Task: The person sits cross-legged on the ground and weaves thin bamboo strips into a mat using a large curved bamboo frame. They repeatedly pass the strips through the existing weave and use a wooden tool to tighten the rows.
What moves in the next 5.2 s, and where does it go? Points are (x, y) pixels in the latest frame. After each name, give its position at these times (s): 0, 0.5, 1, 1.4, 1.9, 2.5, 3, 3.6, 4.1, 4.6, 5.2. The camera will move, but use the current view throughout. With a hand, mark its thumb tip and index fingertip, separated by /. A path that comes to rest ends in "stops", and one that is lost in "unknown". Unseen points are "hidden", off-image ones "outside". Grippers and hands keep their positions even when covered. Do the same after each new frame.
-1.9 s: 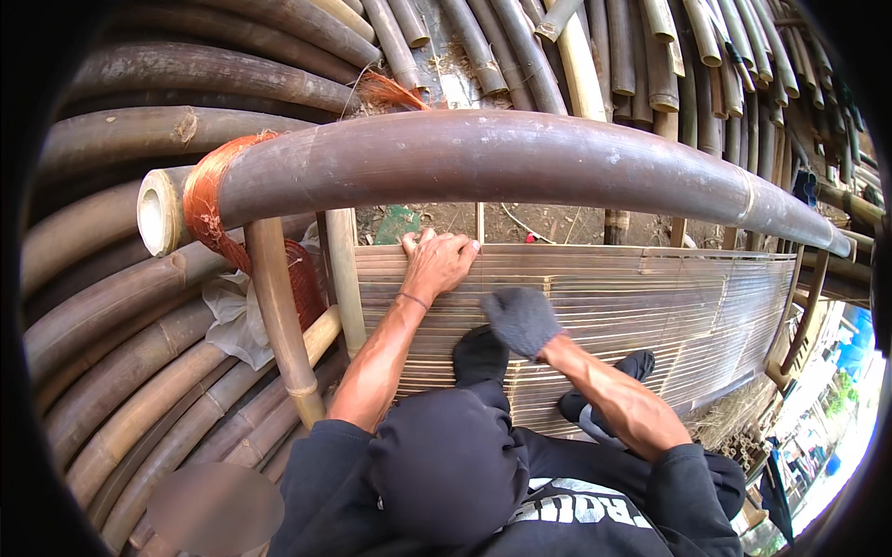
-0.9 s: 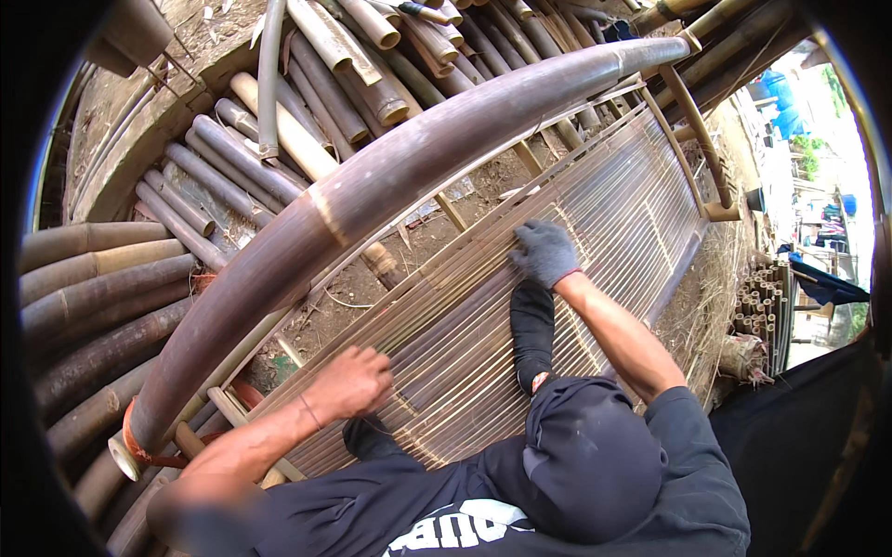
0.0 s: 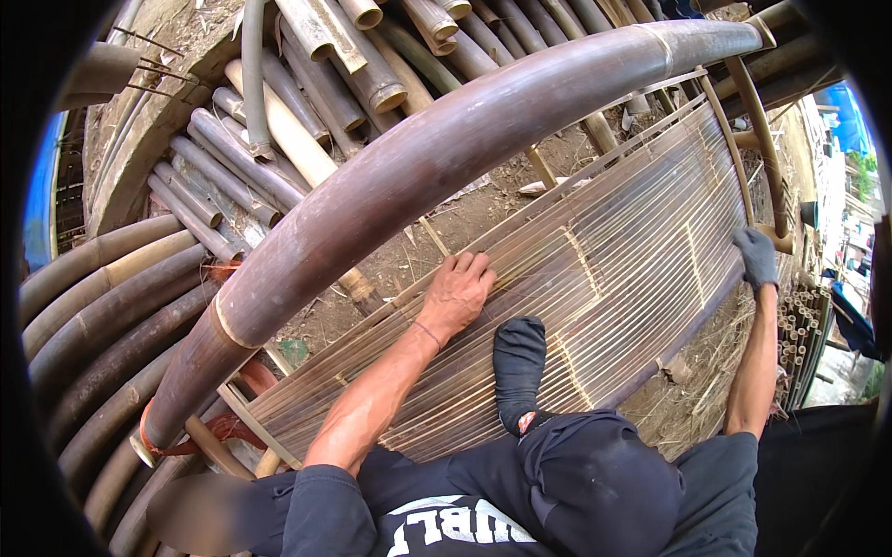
thin binding strand: (542, 284) (564, 289) (450, 256) (454, 270) (459, 266) (464, 262) (476, 241) (508, 306) hidden hidden hidden
thin binding strand: hidden hidden hidden hidden hidden hidden hidden hidden hidden (573, 207) (513, 275)
left hand: (487, 284)/(487, 278) (550, 310)/(555, 300) (440, 252)/(438, 237) (445, 265)/(450, 269) (450, 265)/(445, 279) (450, 270)/(439, 261) (451, 269)/(449, 284) (450, 270)/(446, 279) (556, 223)/(559, 202) (569, 213)/(565, 204) (582, 331)/(597, 311)
right hand: (736, 230)/(738, 234) (558, 336)/(555, 261) (454, 235)/(455, 234) (452, 269)/(440, 247) (771, 333)/(773, 333) (473, 269)/(483, 263) (543, 185)/(521, 222) (519, 299)/(532, 309) (683, 297)/(695, 286) (585, 221)/(581, 205) (672, 288)/(665, 280)

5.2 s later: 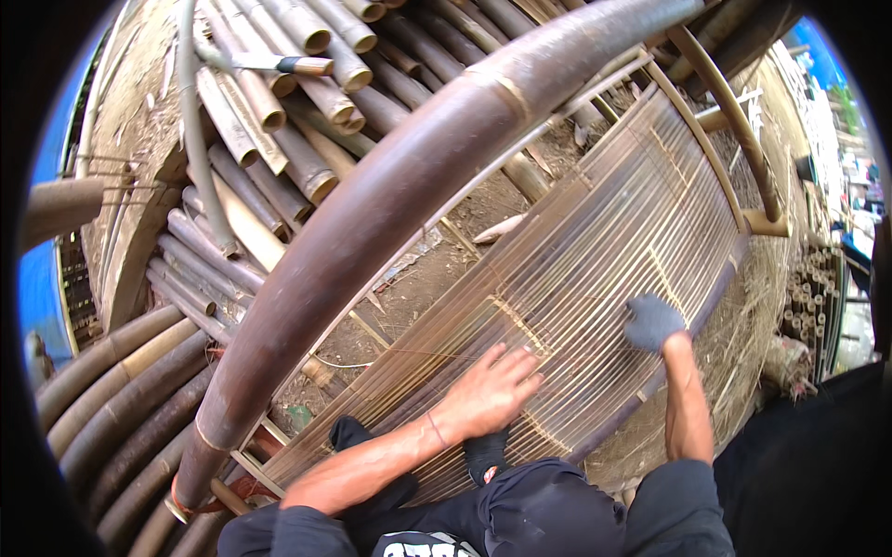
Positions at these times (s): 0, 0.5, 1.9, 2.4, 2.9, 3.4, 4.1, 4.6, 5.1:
knife with black-wrapped wooden handle: (279, 64) (279, 64) (649, 265) (609, 273) (554, 317) (595, 282) (368, 117) (268, 69) (289, 74)
left hand: (522, 398)/(536, 377) (424, 262)/(353, 196) (672, 285)/(666, 242) (624, 239)/(605, 248) (562, 275)/(549, 290) (610, 240)/(593, 255) (489, 294)/(465, 278) (522, 298)/(498, 275) (487, 297)/(459, 274)
right hand: (639, 324)/(633, 313) (492, 54)/outside (659, 334)/(669, 299) (617, 314)/(634, 299) (564, 356)/(582, 344) (602, 324)/(620, 319) (714, 81)/(699, 27) (302, 70)/(300, 58) (549, 110)/(531, 92)

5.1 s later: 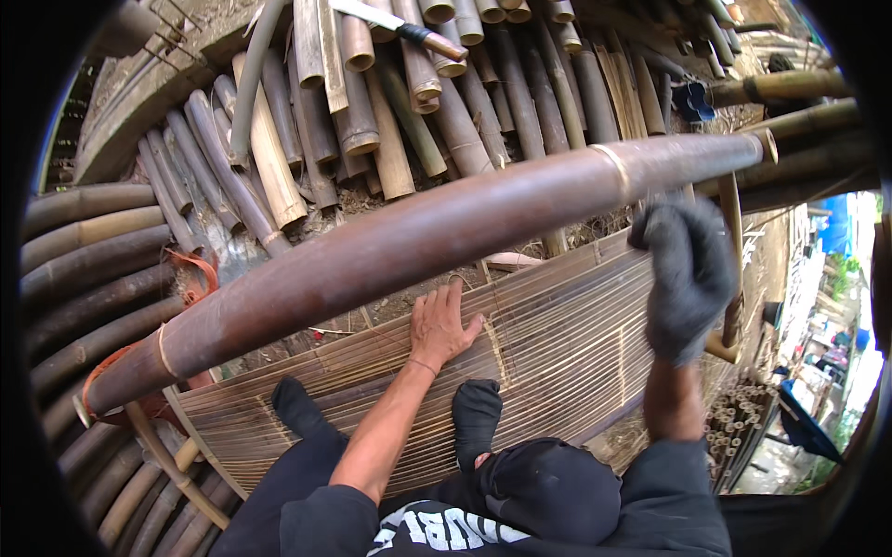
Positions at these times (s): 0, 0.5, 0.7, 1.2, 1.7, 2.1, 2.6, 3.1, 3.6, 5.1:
thin binding strand: hidden (494, 283) (471, 296) (580, 256) (476, 262) (483, 292) (576, 342) (548, 324) (498, 300) hidden
left hand: (474, 316)/(457, 285) (488, 282)/(486, 273) (440, 261)/(427, 262) (457, 261)/(459, 249) (465, 275)/(458, 275) (478, 286)/(476, 288) (476, 262)/(466, 267) (474, 284)/(463, 288) (481, 290)/(471, 287) (488, 321)/(461, 283)
right hand: (657, 224)/(650, 203) (492, 308)/(500, 313) (513, 334)/(502, 341) (700, 251)/(697, 245) (497, 254)/(499, 259) (525, 286)/(526, 262) (681, 394)/(671, 397) (615, 361)/(632, 345) (506, 315)/(512, 320) (625, 485)/(626, 488)

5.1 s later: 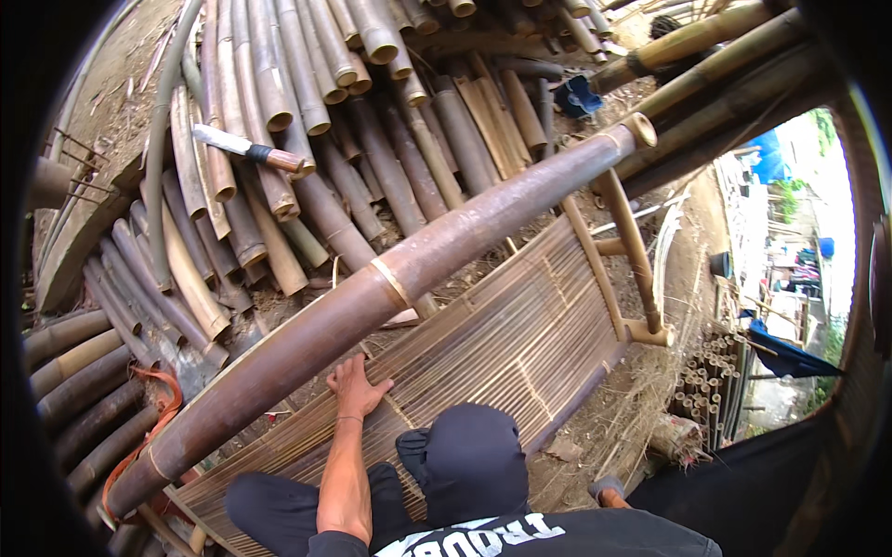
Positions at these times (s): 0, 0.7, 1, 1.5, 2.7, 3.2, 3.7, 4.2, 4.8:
thin binding strand: hidden hidden hidden (507, 258) (557, 238) (491, 257) (508, 263) (526, 267) hidden
left hand: (390, 384)/(361, 356) (408, 336)/(391, 321) (488, 285)/(470, 277) (491, 272)/(479, 281) (486, 255)/(476, 266) (487, 261)/(479, 262) (496, 268)/(498, 272) (500, 267)/(501, 271) (498, 264)/(482, 253)
right hand: (588, 484)/(591, 486) (576, 382)/(578, 373) (548, 257)/(550, 244) (522, 232)/(527, 239) (611, 214)/(608, 216) (496, 256)/(490, 259) (524, 259)/(522, 229) (556, 277)/(549, 274) (798, 337)/(801, 330)

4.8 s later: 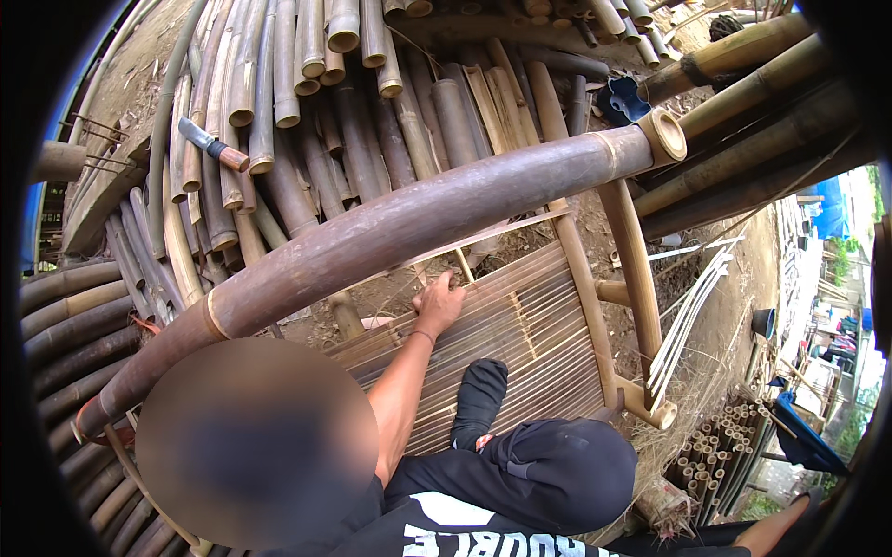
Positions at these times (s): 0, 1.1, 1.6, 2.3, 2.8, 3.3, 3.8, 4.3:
long thin bamboo slat: (374, 276) hidden hidden (323, 300) (275, 366) (350, 346) (358, 335) (365, 322)
left hand: (461, 290)/(451, 273) (470, 315)/(461, 289) (484, 320)/(461, 285) (426, 298)/(403, 272) (341, 330)/(327, 336) (331, 356)/(314, 366) (313, 355)/(293, 372) (301, 342)/(291, 351)
right hand: (819, 449)/(825, 440) (514, 286)/(514, 297) (487, 299)/(496, 305) (534, 253)/(540, 240) (533, 212)/(530, 218) (517, 255)/(523, 248) (494, 245)/(506, 259) (494, 247)/(506, 255)

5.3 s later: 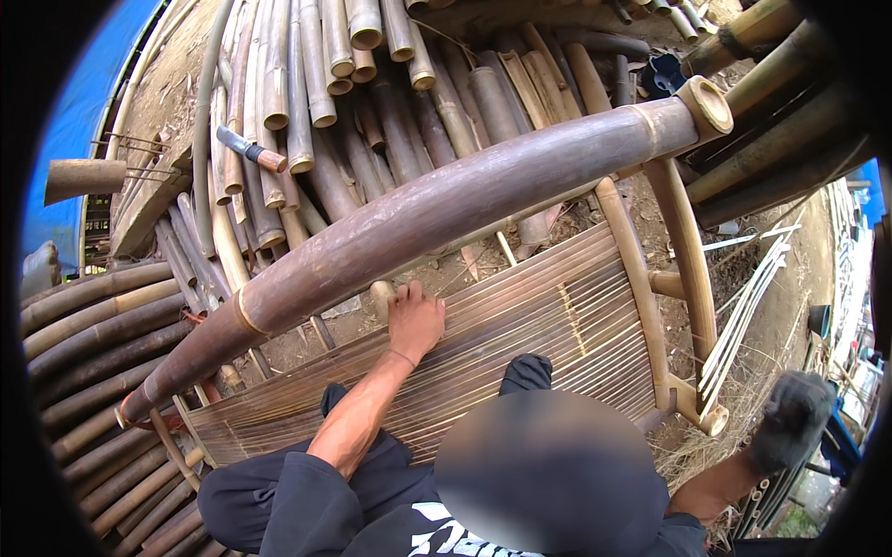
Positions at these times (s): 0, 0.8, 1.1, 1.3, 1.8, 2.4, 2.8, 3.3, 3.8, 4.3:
long thin bamboo slat: (383, 331) (393, 317) (391, 321) (398, 322) (421, 314) (449, 305) (428, 310) (400, 318) (409, 321) (410, 323)
thin binding strand: hidden (567, 275) (544, 238) (500, 264) (600, 301) (595, 340) (548, 303) (554, 320) (533, 298) (514, 279)
left hand: (437, 301)/(432, 294) (513, 271)/(510, 274) (477, 260)/(475, 263) (493, 262)/(493, 255) (494, 270)/(496, 274) (493, 264)/(491, 268) (498, 268)/(497, 270) (514, 257)/(513, 262) (502, 276)/(497, 278) (499, 281)/(496, 263)
right hand: (810, 402)/(797, 406) (618, 286)/(614, 276) (604, 206)/(603, 212) (518, 251)/(518, 253) (507, 277)/(511, 261) (652, 412)/(659, 410) (627, 356)/(665, 319) (608, 375)/(609, 374) (650, 496)/(663, 494) (523, 287)/(536, 280)

